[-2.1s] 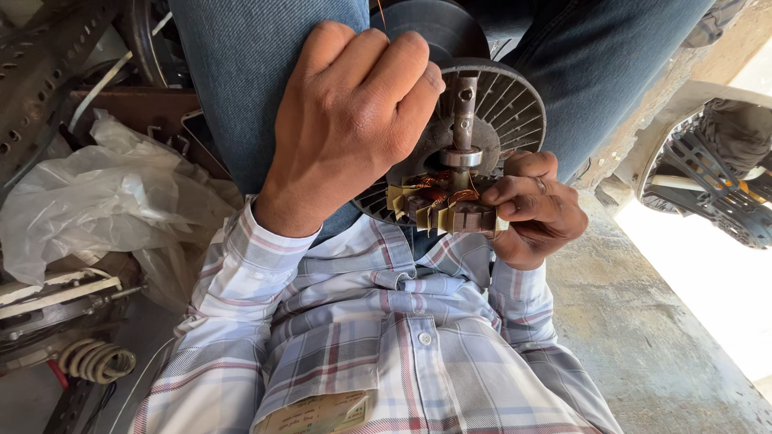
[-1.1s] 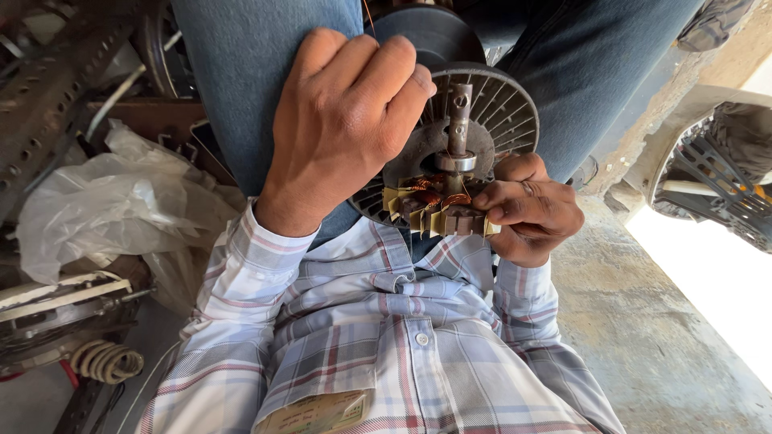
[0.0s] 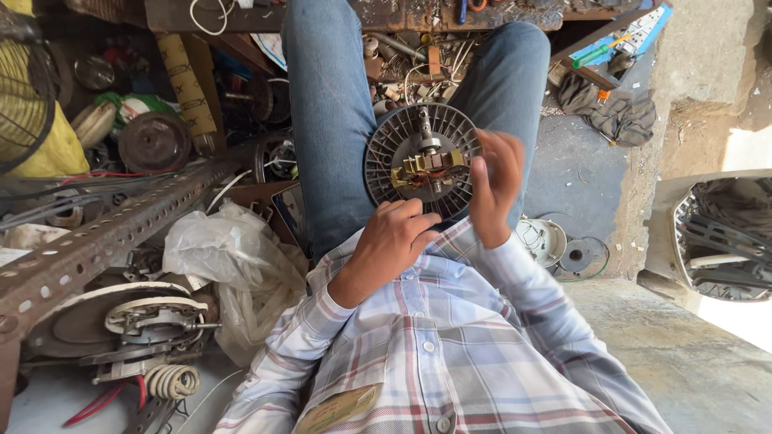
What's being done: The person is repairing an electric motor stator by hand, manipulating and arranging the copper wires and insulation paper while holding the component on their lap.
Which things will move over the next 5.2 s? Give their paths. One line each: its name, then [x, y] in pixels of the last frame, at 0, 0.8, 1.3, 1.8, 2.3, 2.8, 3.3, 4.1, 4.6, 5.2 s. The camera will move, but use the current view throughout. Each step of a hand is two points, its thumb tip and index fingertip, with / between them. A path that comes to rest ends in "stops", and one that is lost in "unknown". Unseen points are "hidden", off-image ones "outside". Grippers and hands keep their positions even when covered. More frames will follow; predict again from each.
thin copper wire strand: [435, 200] [416, 144] [433, 192] [421, 192] [420, 201] [441, 145] [429, 193] [425, 145] [434, 206] [417, 126]
left hand: [437, 237]/[437, 220] [416, 135]/[407, 133] [435, 219]/[433, 196] [422, 199]/[416, 190] [425, 223]/[422, 219] [442, 130]/[431, 132] [430, 201]/[419, 197] [428, 129]/[419, 128] [438, 226]/[432, 217] [417, 106]/[402, 109]
right hand: [476, 160]/[477, 141] [466, 164]/[460, 149] [464, 158]/[455, 138] [451, 173]/[432, 160] [440, 215]/[420, 197] [435, 185]/[442, 189] [453, 128]/[437, 147] [464, 162]/[458, 161] [462, 159]/[451, 154] [439, 171]/[439, 171]

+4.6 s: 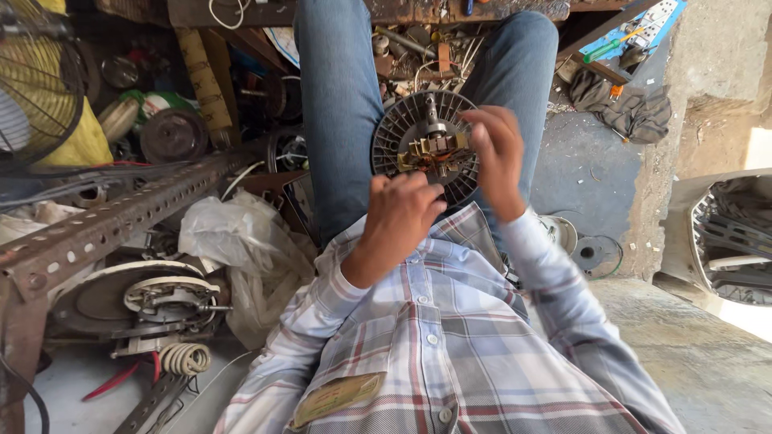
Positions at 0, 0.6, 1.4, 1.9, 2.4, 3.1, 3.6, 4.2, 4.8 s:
motor stator with steel shaft and copper windings: [435, 149] [427, 146] [421, 141] [421, 141] [421, 141] [425, 143] [426, 140] [421, 147] [424, 147]
thin copper wire strand: [442, 186] [425, 109] [418, 176] [420, 109] [426, 174] [412, 112] [425, 172] [413, 105] [441, 106]
left hand: [445, 205]/[439, 196] [425, 90]/[410, 93] [420, 194]/[420, 191] [424, 90]/[410, 87] [431, 194]/[426, 188] [416, 88]/[405, 92] [423, 189]/[423, 187] [415, 94]/[403, 91] [448, 91]/[433, 88]
right hand: [470, 138]/[459, 135] [447, 153]/[446, 154] [432, 177]/[424, 163] [453, 131]/[452, 137] [444, 153]/[445, 133] [458, 113]/[444, 121] [438, 175]/[427, 161] [450, 131]/[453, 118] [434, 122]/[436, 118]

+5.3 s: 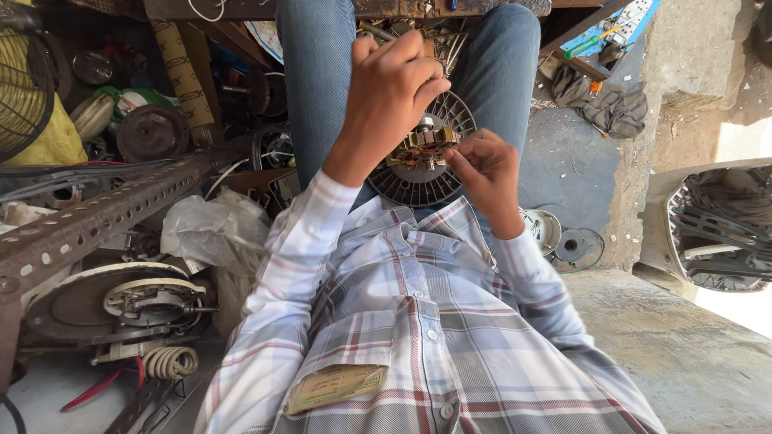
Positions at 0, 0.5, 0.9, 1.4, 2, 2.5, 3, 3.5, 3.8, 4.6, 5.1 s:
motor stator with steel shaft and copper windings: [425, 145] [427, 148] [426, 143] [439, 155] [425, 140] [427, 154] [428, 149] [442, 155] [428, 144] [444, 146] [440, 154]
thin copper wire strand: [448, 111] [403, 101] [436, 182] [419, 143] [402, 103] [408, 86] [422, 187] [427, 135] [430, 106] [446, 177] [464, 138]
left hand: [450, 85]/[433, 81] [407, 82]/[388, 91] [439, 216]/[437, 199] [465, 117]/[452, 121] [403, 90]/[377, 86] [411, 66]/[384, 61] [428, 217]/[420, 209] [446, 127]/[433, 137] [433, 99]/[421, 94] [435, 183]/[427, 192] [466, 128]/[457, 126]
right hand: [446, 156]/[449, 159] [451, 107]/[435, 123] [458, 138]/[448, 132] [437, 174]/[441, 172] [434, 160]/[431, 147] [429, 127]/[425, 126] [434, 112]/[429, 106] [437, 164]/[441, 164] [467, 131]/[463, 129] [429, 193]/[435, 181] [444, 167]/[445, 167]

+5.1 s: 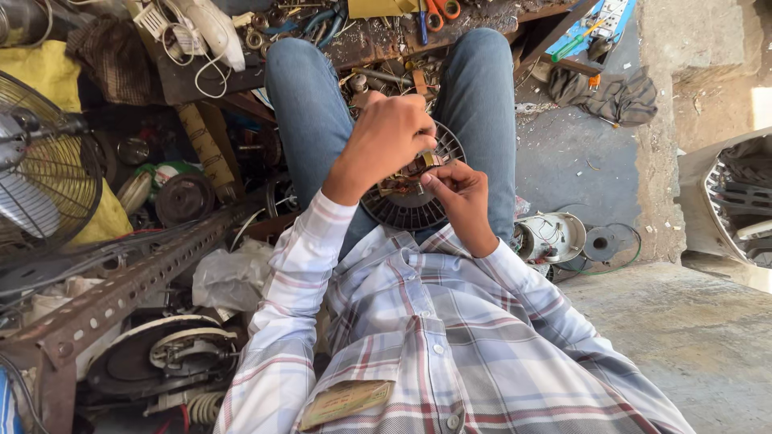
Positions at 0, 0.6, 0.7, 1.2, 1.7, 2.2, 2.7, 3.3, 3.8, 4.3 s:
motor stator with steel shaft and copper windings: [419, 169] [407, 164] [407, 162] [411, 160] [411, 161] [399, 156] [394, 151] [394, 159] [398, 159] [408, 164]
thin copper wire strand: [432, 151] [414, 131] [398, 135] [397, 164] [409, 185] [393, 132] [381, 131] [377, 126] [410, 194] [422, 135]
left hand: [432, 141]/[423, 140] [416, 120]/[407, 118] [401, 122]/[391, 121] [391, 157]/[378, 164] [402, 191]/[400, 195] [390, 117]/[381, 120] [383, 116]/[374, 120] [379, 111]/[370, 114] [414, 210]/[411, 206] [416, 114]/[405, 120]
right hand: [424, 180]/[425, 180] [418, 176]/[420, 179] [415, 177]/[419, 181] [426, 118]/[411, 146] [415, 201]/[418, 189] [420, 173]/[412, 157] [423, 176]/[413, 156] [413, 121]/[402, 137] [425, 152]/[426, 136] [413, 168]/[417, 168]

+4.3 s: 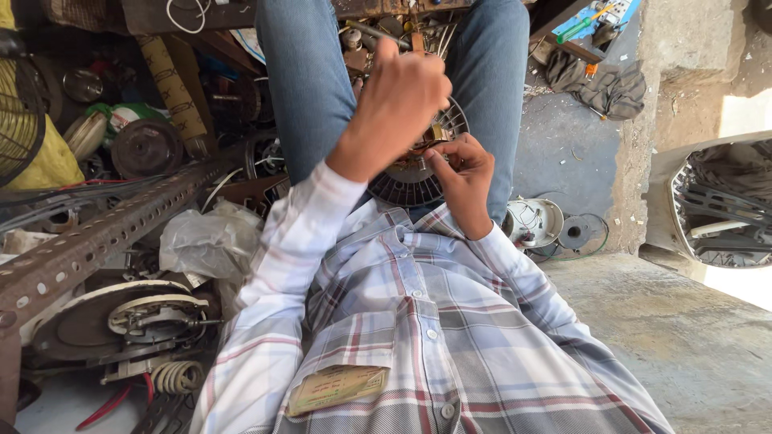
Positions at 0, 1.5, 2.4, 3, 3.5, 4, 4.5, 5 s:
motor stator with steel shaft and copper windings: [422, 147] [420, 151] [439, 150] [426, 141] [445, 153] [426, 148] [431, 146] [419, 154]
thin copper wire strand: [446, 118] [412, 118] hidden hidden hidden [403, 122] [437, 177] [396, 114]
left hand: [442, 94]/[430, 99] [414, 103]/[402, 101] [441, 115]/[435, 122] [413, 157]/[406, 161] [439, 164]/[432, 165] [401, 108]/[390, 116] [433, 189]/[428, 191] [392, 85]/[387, 95]
right hand: [427, 152]/[431, 153] [458, 131]/[448, 126] [435, 162]/[438, 160] [459, 92]/[431, 115] [438, 179]/[444, 171] [454, 102]/[439, 122] [434, 187]/[438, 177] [453, 125]/[430, 139]

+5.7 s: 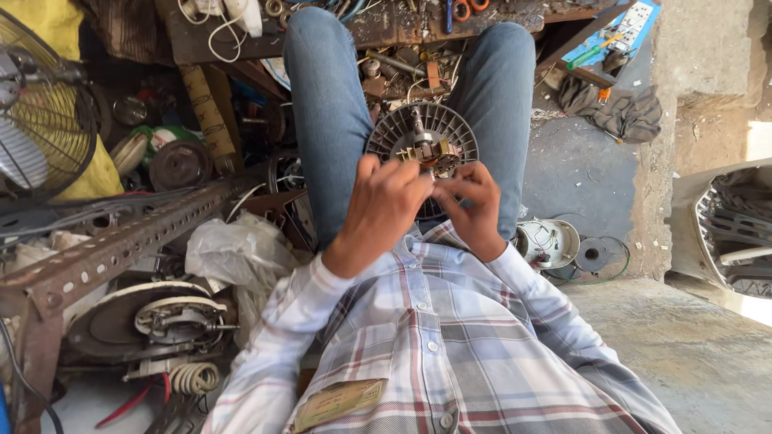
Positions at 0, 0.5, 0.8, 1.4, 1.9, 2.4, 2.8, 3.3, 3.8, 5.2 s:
motor stator with steel shaft and copper windings: [428, 154] [420, 161] [428, 152] [445, 146] [425, 155] [424, 150] [425, 159] [428, 150] [432, 148] [421, 155]
thin copper wire strand: [432, 178] [401, 132] [423, 175] [416, 148] [411, 126] [426, 190] [433, 117] [422, 169] hidden [387, 119]
left hand: [428, 187]/[423, 192] [403, 119]/[391, 122] [430, 187]/[416, 193] [451, 174]/[441, 182] [415, 107]/[406, 111] [426, 207]/[424, 209] [430, 96]/[426, 101] [417, 173]/[412, 183] [429, 184]/[427, 189] [385, 100]/[374, 106]
right hand: [432, 192]/[436, 182] [454, 137]/[432, 146] [452, 116]/[439, 130] [436, 190]/[441, 181] [456, 134]/[436, 142] [435, 189]/[431, 181] [435, 176]/[439, 178] [448, 118]/[429, 143] [427, 199]/[437, 181] [445, 125]/[423, 141]

